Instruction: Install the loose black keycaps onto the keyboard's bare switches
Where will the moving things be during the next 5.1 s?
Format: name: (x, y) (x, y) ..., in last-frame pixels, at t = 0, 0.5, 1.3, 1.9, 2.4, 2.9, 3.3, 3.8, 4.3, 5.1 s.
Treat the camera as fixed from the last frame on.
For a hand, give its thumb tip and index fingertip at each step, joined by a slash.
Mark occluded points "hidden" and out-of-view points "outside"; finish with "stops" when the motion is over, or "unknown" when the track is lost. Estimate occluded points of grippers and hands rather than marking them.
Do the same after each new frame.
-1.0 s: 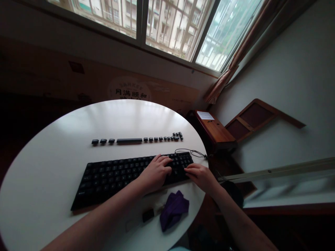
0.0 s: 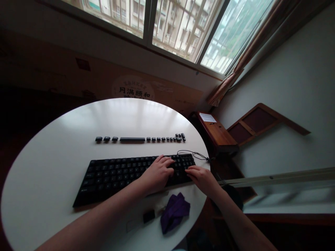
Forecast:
small black keycap: (177, 135) (177, 135) (177, 135) (177, 135) (176, 132) (196, 171) (191, 171) stops
right hand: (189, 174)/(184, 172) (189, 184)/(185, 172) (190, 175)/(185, 167) (179, 135)/(178, 133) (178, 133)/(176, 131) (197, 174)/(194, 170) (195, 175)/(190, 171) (192, 174)/(188, 170) (197, 176)/(187, 169) (192, 180)/(188, 171)

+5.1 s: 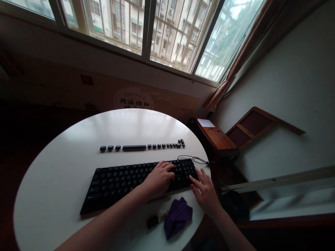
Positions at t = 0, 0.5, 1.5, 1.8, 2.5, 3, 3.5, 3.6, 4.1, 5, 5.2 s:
small black keycap: (179, 141) (179, 141) (177, 140) (179, 134) (196, 173) (194, 174) stops
right hand: (194, 185)/(189, 176) (192, 146)/(189, 143) (179, 140)/(178, 139) (181, 136)/(180, 135) (196, 176)/(195, 174) (196, 177)/(193, 175) (196, 176)/(192, 174) (195, 175)/(192, 174) (195, 174)/(194, 174) (194, 174)/(199, 172) (194, 175)/(198, 173)

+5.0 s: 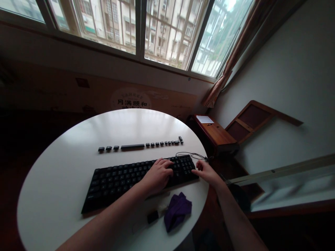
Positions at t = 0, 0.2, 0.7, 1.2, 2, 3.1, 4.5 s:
long black keycap: (181, 138) (181, 138) (181, 138) (180, 139) (198, 172) stops
right hand: (193, 170)/(197, 168) (193, 171)/(196, 169) (185, 138)/(186, 138) (178, 139)/(180, 137) (198, 171)/(199, 172) (197, 174)/(195, 174) (197, 183)/(196, 172)

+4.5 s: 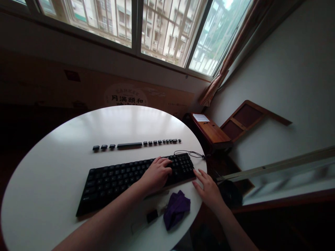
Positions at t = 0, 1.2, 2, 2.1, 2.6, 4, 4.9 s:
black modifier keycap: (96, 148) (96, 148) (96, 148) (96, 148) (84, 152) (80, 214) (82, 211)
left hand: (167, 173)/(171, 177) (165, 175)/(168, 177) (87, 154)/(90, 148) (89, 153)/(91, 148) (84, 154)/(85, 153) (72, 222)/(82, 212) (72, 221)/(83, 210)
right hand: (196, 181)/(194, 170) (195, 181)/(193, 172) (188, 179)/(185, 174) (189, 179)/(186, 174) (190, 178)/(188, 174) stops

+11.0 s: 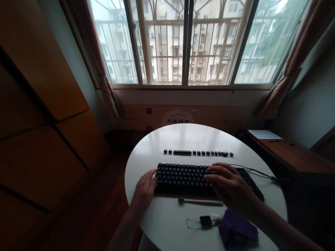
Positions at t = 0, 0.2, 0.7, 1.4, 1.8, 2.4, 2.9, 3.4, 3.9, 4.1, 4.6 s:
black modifier keycap: (165, 151) (165, 151) (165, 152) (164, 184) (161, 185) (161, 186) stops
black modifier keycap: (170, 152) (170, 152) (170, 152) (170, 152) (170, 152) (170, 152) (170, 153) (170, 153) (171, 162) (177, 178) (168, 187)
left hand: (155, 178)/(158, 170) (154, 179)/(158, 170) (151, 176)/(155, 170) (147, 177)/(149, 174) (152, 179)/(152, 174) (158, 184)/(157, 173) (160, 184)/(157, 170) (159, 182)/(157, 170) (155, 177)/(157, 171) (156, 178)/(157, 172) (159, 181)/(158, 172)
right hand: (213, 181)/(204, 178) (182, 158)/(176, 159) (165, 152)/(163, 152) (166, 186)/(164, 184) (164, 186)/(163, 185) (163, 186)/(162, 183) (169, 166)/(170, 163) (168, 153)/(170, 151) (171, 164)/(169, 162) (172, 184)/(170, 182) (169, 191)/(167, 193)

